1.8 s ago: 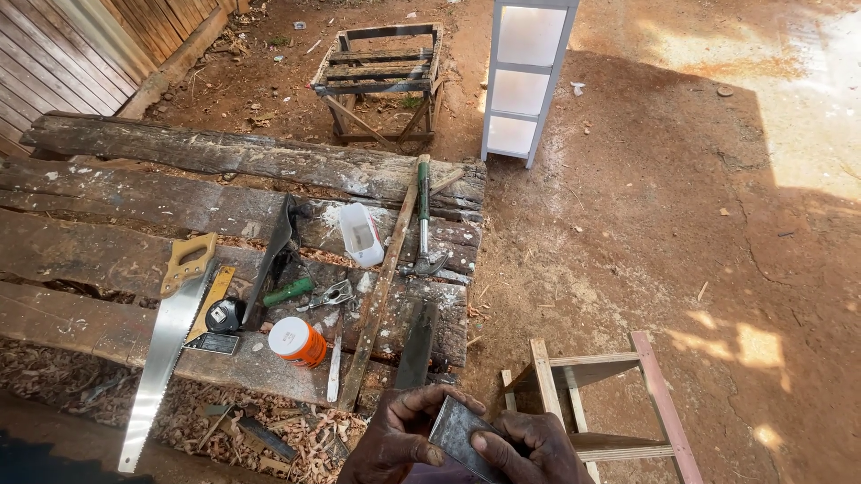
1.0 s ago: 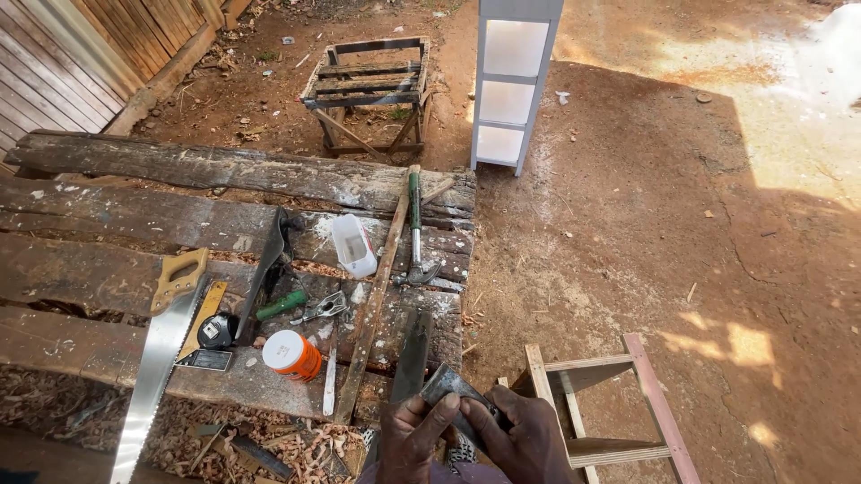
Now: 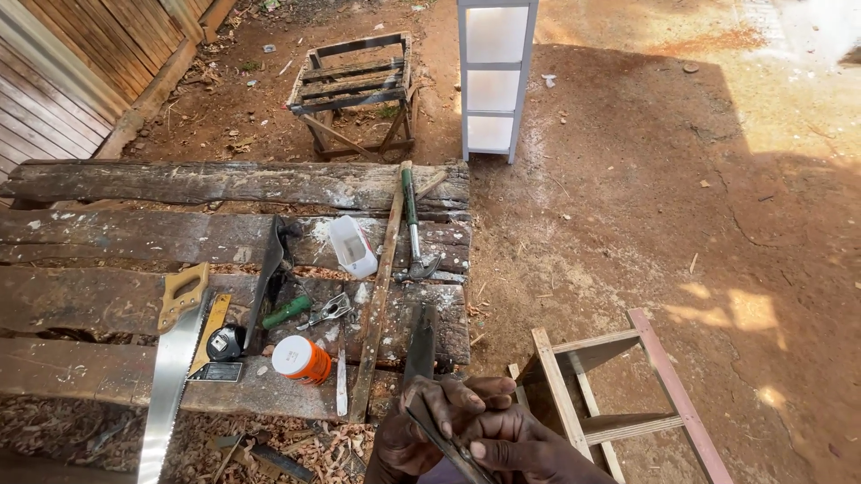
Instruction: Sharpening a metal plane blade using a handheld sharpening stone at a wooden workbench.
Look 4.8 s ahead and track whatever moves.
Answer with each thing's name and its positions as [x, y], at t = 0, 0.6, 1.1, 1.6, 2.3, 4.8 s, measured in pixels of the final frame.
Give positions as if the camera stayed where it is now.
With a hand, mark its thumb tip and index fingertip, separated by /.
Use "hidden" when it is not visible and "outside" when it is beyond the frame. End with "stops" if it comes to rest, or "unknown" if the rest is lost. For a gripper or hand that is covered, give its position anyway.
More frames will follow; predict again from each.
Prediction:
metal plane blade with chip breaker: [449, 448] [469, 421] [466, 430] [463, 436] [457, 434] [473, 372]
left hand: [420, 421]/[448, 430] [429, 413]/[437, 380] [441, 428]/[429, 368] [441, 432]/[437, 360] [435, 438]/[447, 382] [478, 362]/[470, 355]
right hand: [472, 445]/[466, 449] [485, 409]/[490, 427] [483, 413]/[496, 437] [477, 415]/[497, 441] [474, 431]/[477, 412] [487, 355]/[462, 371]

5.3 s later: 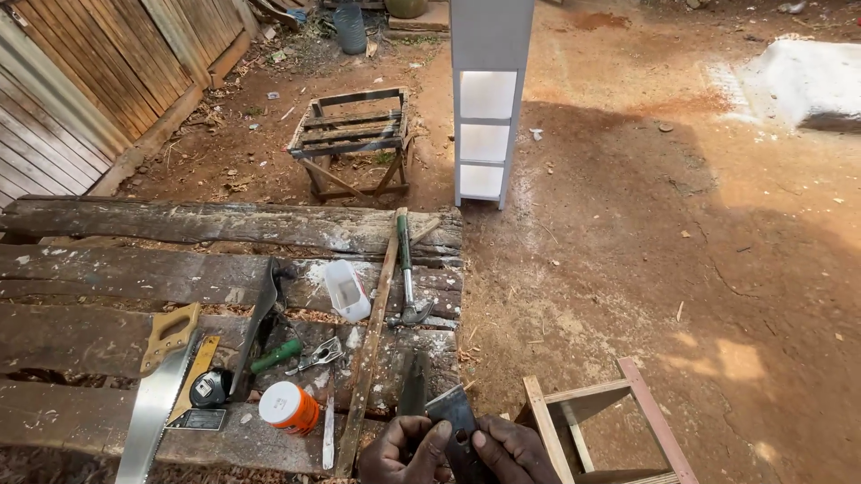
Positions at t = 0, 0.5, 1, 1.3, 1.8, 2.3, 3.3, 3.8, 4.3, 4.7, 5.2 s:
metal plane blade with chip breaker: [463, 438] [471, 450] [477, 457] [476, 462] outside outside [463, 481] [471, 476] [486, 455] [491, 464] [490, 465]
left hand: [447, 421]/[440, 430] [455, 435]/[446, 442] [459, 445]/[449, 454] [453, 452]/[447, 439] outside/[452, 440] outside/[461, 451] outside/[462, 437] [457, 482]/[462, 427] [456, 426]/[461, 418] [466, 435]/[466, 420] [463, 435]/[463, 423]
right hand: [471, 434]/[448, 435] [476, 433]/[462, 452] [474, 443]/[478, 469] [475, 448]/[472, 470] [476, 483]/outside [477, 483]/outside [477, 471]/outside [479, 463]/outside [481, 435]/[490, 458] [482, 442]/[492, 463] [483, 444]/[492, 466]

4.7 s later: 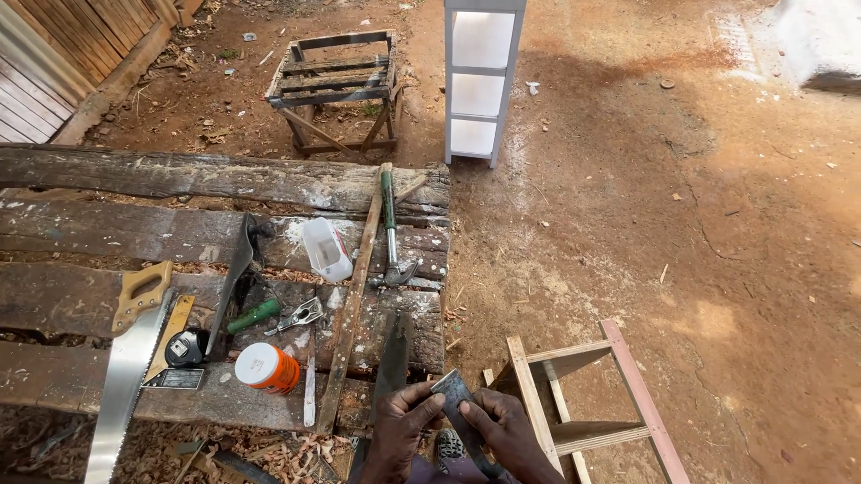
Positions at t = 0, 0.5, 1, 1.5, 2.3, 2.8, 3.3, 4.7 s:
left hand: [444, 397]/[445, 383] [441, 398]/[442, 386] [439, 399]/[440, 387] [433, 411]/[438, 376] [434, 415]/[449, 390] [436, 418]/[449, 389] [437, 418]/[450, 390] [431, 395]/[428, 369]
right hand: [460, 404]/[469, 424] [460, 406]/[469, 427] [458, 407]/[468, 429] [455, 414]/[472, 437] [455, 421]/[448, 440] [456, 420]/[468, 444] [457, 421]/[469, 445] [458, 414]/[476, 435]

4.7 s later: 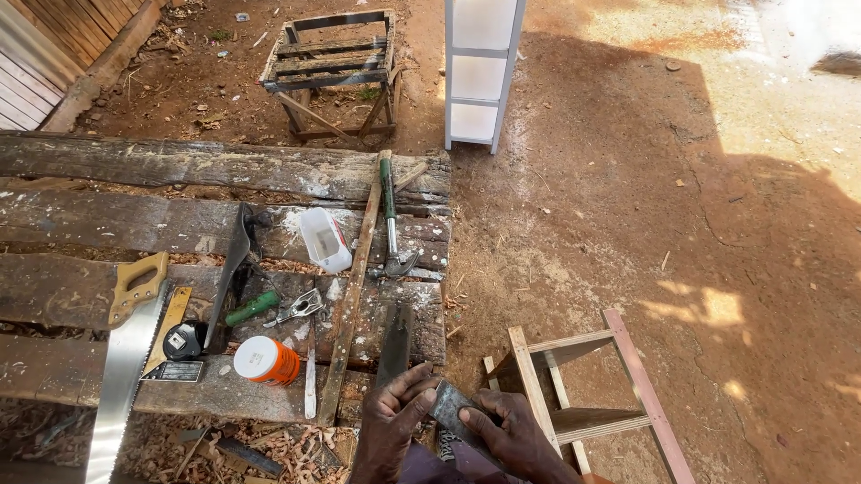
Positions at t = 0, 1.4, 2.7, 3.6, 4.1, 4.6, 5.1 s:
metal plane blade with chip breaker: [468, 425] [471, 432] [450, 449] [450, 425] [463, 422] [469, 423] [458, 420]
left hand: [433, 391]/[430, 363] [451, 434]/[452, 448] [443, 442]/[444, 450] [444, 435]/[442, 458] [448, 412]/[454, 414] [453, 411]/[458, 407] [455, 430]/[448, 412]
right hand: [460, 410]/[479, 430] [469, 422]/[498, 434] [458, 433]/[478, 455] [459, 414]/[475, 439] [471, 407]/[482, 432] [475, 407]/[489, 433] [462, 420]/[449, 402]

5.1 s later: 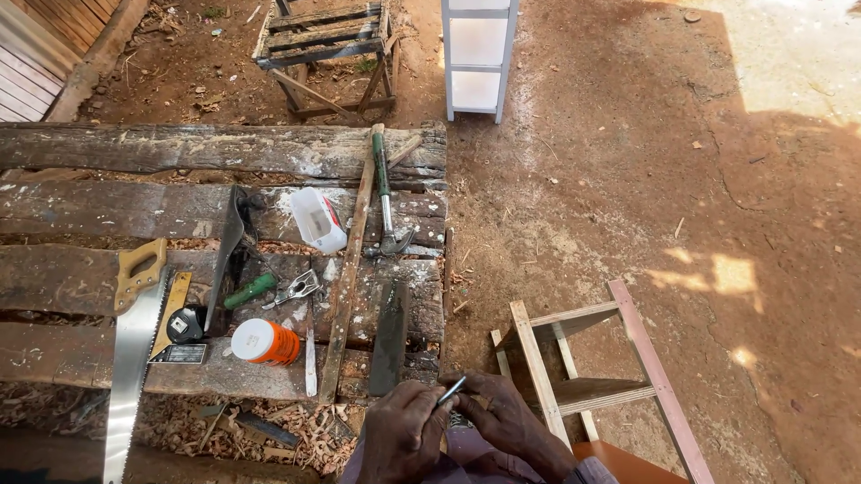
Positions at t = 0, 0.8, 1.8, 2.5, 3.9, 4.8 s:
metal plane blade with chip breaker: [449, 397] [433, 384] [425, 392] [415, 415] [420, 411] [340, 429]
left hand: [447, 406]/[440, 389] [439, 421]/[441, 395] [429, 415]/[431, 392] [388, 389]/[399, 390] [393, 388]/[399, 395] [315, 408]/[354, 395]
right hand: [451, 397]/[440, 379] [481, 400]/[439, 365] [457, 394]/[429, 378] [408, 396]/[419, 414] [410, 389]/[434, 409] [340, 390]/[359, 404]

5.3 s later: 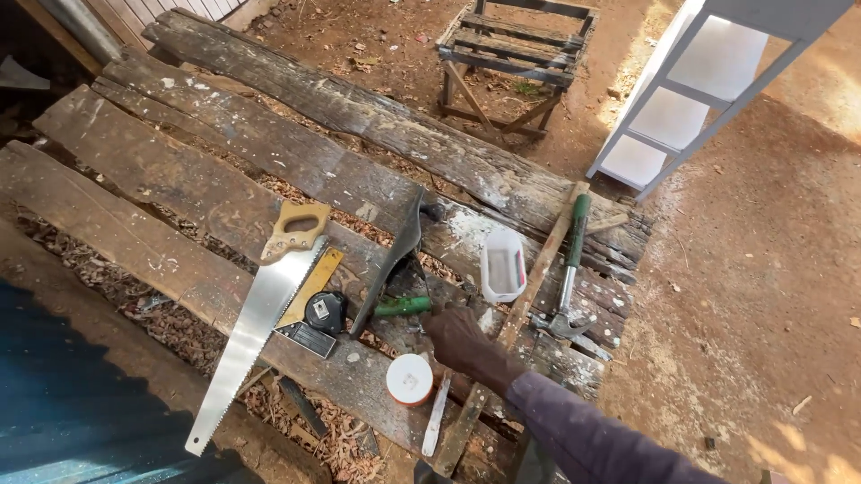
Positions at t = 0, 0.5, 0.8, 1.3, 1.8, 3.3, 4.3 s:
metal plane blade with chip breaker: outside outside outside [465, 444] [466, 441] [462, 442] [474, 443]
shiny metal plane lever cap: [439, 323] [451, 313] [515, 374] [499, 423] [486, 422] [484, 397] [492, 426]
right hand: [438, 324]/[429, 330] [438, 325]/[444, 309] [523, 360]/[534, 323] [503, 436]/[502, 430] [501, 437]/[500, 430] [496, 408]/[507, 429] [489, 442]/[492, 419]

